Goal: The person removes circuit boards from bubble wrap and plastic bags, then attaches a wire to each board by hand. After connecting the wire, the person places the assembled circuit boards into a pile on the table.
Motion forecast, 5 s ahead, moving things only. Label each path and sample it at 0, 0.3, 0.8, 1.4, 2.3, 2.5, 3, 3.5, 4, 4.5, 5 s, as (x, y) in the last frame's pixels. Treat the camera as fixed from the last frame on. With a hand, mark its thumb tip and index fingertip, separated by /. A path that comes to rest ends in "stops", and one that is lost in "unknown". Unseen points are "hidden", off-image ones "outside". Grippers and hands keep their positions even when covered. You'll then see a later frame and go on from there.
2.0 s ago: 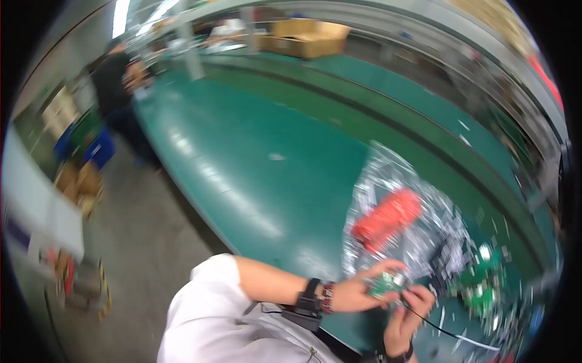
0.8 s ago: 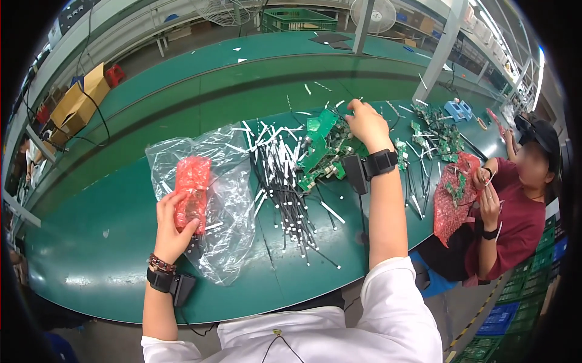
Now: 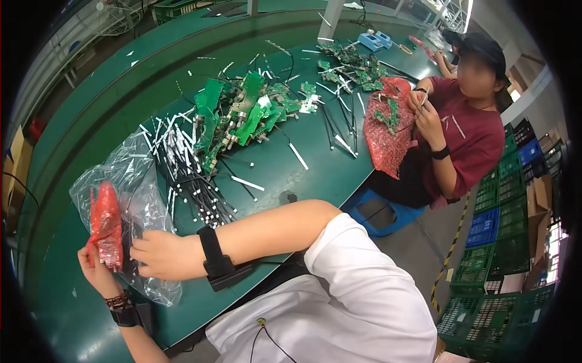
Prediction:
red bubble wrap: (106, 225) (103, 229) (117, 223) (127, 259) (133, 237) (133, 249) (126, 251) (125, 267) (147, 247) (146, 230) (127, 238)
clear plastic bag: (132, 213) (132, 213) (132, 213) (132, 213) (132, 213) (132, 213) (132, 213) (132, 213) (141, 270) (141, 235) (124, 240)
bunch of green circuit boards: hidden hidden hidden hidden hidden hidden hidden (121, 237) (141, 220) hidden hidden
left hand: (91, 243)/(93, 243) (85, 253)/(90, 252) (104, 275)/(101, 256) (101, 262)/(122, 240) (117, 246)/(118, 230) (126, 241)/(110, 228) (99, 234)/(96, 237) (104, 245)/(100, 243) (133, 241)/(119, 226) (122, 174)/(119, 161) (145, 232)/(130, 230)
right hand: (156, 270)/(148, 260) (150, 271)/(127, 249) (111, 238)/(113, 208) (124, 262)/(129, 234) (131, 216)/(128, 236) (135, 208)/(128, 241) (123, 212)/(126, 228) (103, 227)/(105, 214) (115, 207)/(127, 201) (111, 178)/(120, 175) (115, 194)/(112, 188)

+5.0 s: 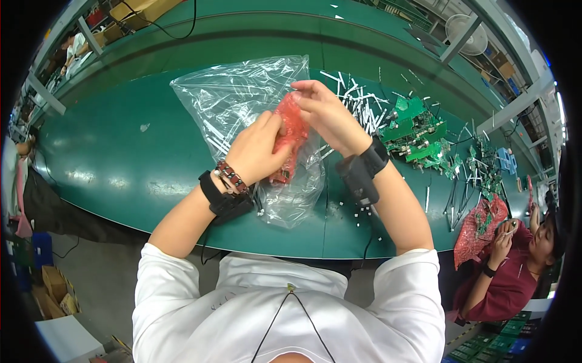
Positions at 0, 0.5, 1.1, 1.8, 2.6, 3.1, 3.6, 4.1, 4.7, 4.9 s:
red bubble wrap: (288, 136) (274, 137) (269, 145) (278, 148) (263, 152) (238, 144) (259, 154) (261, 138) (226, 86) (224, 80)
bunch of green circuit boards: hidden hidden hidden hidden hidden hidden (252, 129) (255, 119) (263, 120) (270, 117)
left hand: (293, 144)/(280, 131) (265, 125)/(263, 118) (267, 124)/(273, 111) (277, 121)/(275, 116) (268, 127)/(264, 129) (232, 123)/(232, 119) (229, 141)/(222, 125) (235, 115)/(228, 111) (225, 15)/(229, 20) outside
right hand: (297, 96)/(293, 89) (282, 138)/(281, 117) (270, 131)/(274, 98) (277, 129)/(277, 96) (260, 133)/(265, 102) (247, 126)/(248, 116) (263, 140)/(282, 111) (281, 103)/(293, 94) (271, 121)/(273, 116) (277, 128)/(281, 121)

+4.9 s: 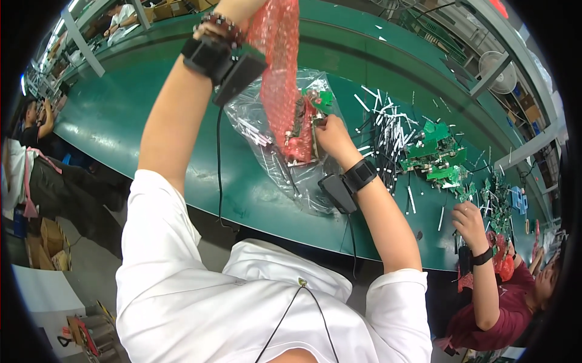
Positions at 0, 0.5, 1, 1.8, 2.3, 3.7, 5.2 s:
red bubble wrap: (281, 73) (270, 65) (261, 56) (216, 108) (204, 45) (213, 97) (318, 161)
right hand: (316, 128)/(321, 124) (313, 131)/(319, 126) (283, 111)/(309, 74) (295, 105)/(297, 101) (284, 136)/(284, 121) (307, 89)/(305, 88) (340, 164)/(346, 118)

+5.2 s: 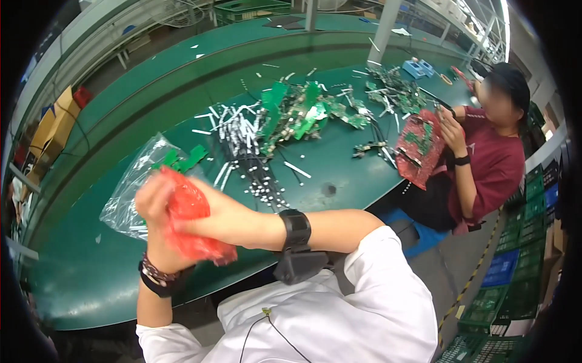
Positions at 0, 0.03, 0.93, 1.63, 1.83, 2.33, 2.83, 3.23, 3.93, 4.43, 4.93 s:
red bubble wrap: (189, 218) (191, 207) (185, 30) outside outside outside hidden hidden hidden hidden hidden
green circuit board: hidden hidden hidden hidden hidden hidden (171, 210) (163, 212) (181, 207) (208, 211) (169, 209)
black wire with white tip: hidden hidden hidden hidden hidden hidden hidden (288, 163) (269, 117) (233, 204) (233, 203)
left hand: (204, 219)/(180, 174) (205, 215)/(181, 170) (214, 192)/(243, 175) (203, 207)/(203, 203) (202, 203)/(203, 200) (96, 221)/(99, 216) (167, 211)/(155, 195) (164, 212)/(153, 201) (166, 196)/(189, 190) (201, 207)/(217, 205) (179, 202)/(184, 188)
right hand: (173, 226)/(164, 180) (178, 216)/(170, 170) (220, 38)/(202, 15) outside outside (184, 40)/(164, 36) (272, 212)/(255, 207) (294, 166)/(290, 156) (266, 128)/(268, 131) (229, 192)/(229, 192) (233, 196)/(222, 189)

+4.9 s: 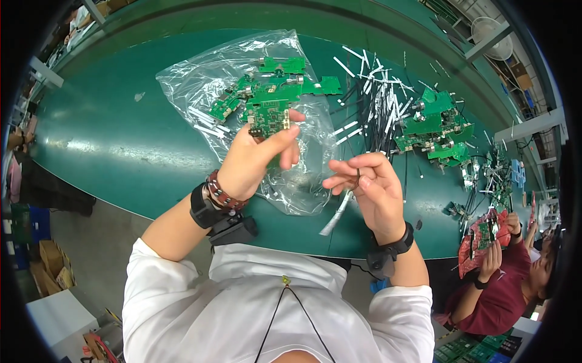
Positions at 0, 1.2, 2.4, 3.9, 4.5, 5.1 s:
green circuit board: (269, 125) (303, 157) (327, 199) (329, 159) (329, 161) (300, 171)
black wire with white tip: (356, 180) (396, 156) (382, 205) (405, 182) (401, 203) (362, 241)
left hand: (290, 128)/(302, 114) (329, 160)/(330, 158) (322, 155)/(340, 179) (339, 164)/(341, 157) (336, 168)/(342, 140) (315, 180)/(312, 161)
right hand: (364, 174)/(354, 154) (380, 160)/(377, 156) (355, 197)/(361, 186) (368, 167)/(372, 160) (375, 196)/(379, 192) (330, 198)/(338, 197)

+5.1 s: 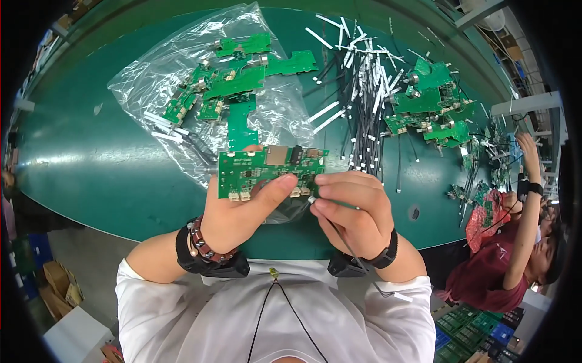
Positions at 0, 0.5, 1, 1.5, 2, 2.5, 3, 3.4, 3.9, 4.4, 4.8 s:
green circuit board: (271, 172) (278, 185) (275, 190) (276, 175) (316, 174) (470, 124) (450, 105) (447, 114) stops
black wire with white tip: (353, 254) (333, 246) (322, 253) (319, 259) (362, 92) (499, 84) hidden hidden hidden hidden hidden
green circuit board: (235, 82) (235, 82) (235, 82) (235, 82) (235, 82) (235, 82) (233, 76) (229, 66) (283, 157) (292, 174) (287, 168)
black wire with white tip: hidden hidden hidden hidden hidden hidden hidden hidden hidden (349, 122) (363, 115)
left hand: (289, 186)/(282, 161) (299, 190)/(286, 186) (293, 196)/(282, 193) (295, 192)/(289, 162) (313, 235)/(314, 150) (220, 95)/(214, 68) (210, 90)/(200, 76) (204, 85)/(194, 77) (259, 153)/(258, 132) (279, 170)/(280, 145) (271, 156)/(277, 131)
right hand: (311, 202)/(319, 207) (313, 198)/(318, 202) (311, 201)/(321, 210) (306, 196)/(320, 201) (355, 155)/(361, 152) (483, 104)/(481, 105) (459, 97)/(468, 107) (461, 105)/(474, 122) (461, 98)/(474, 116) (348, 113)/(350, 100) (360, 126)/(357, 109)

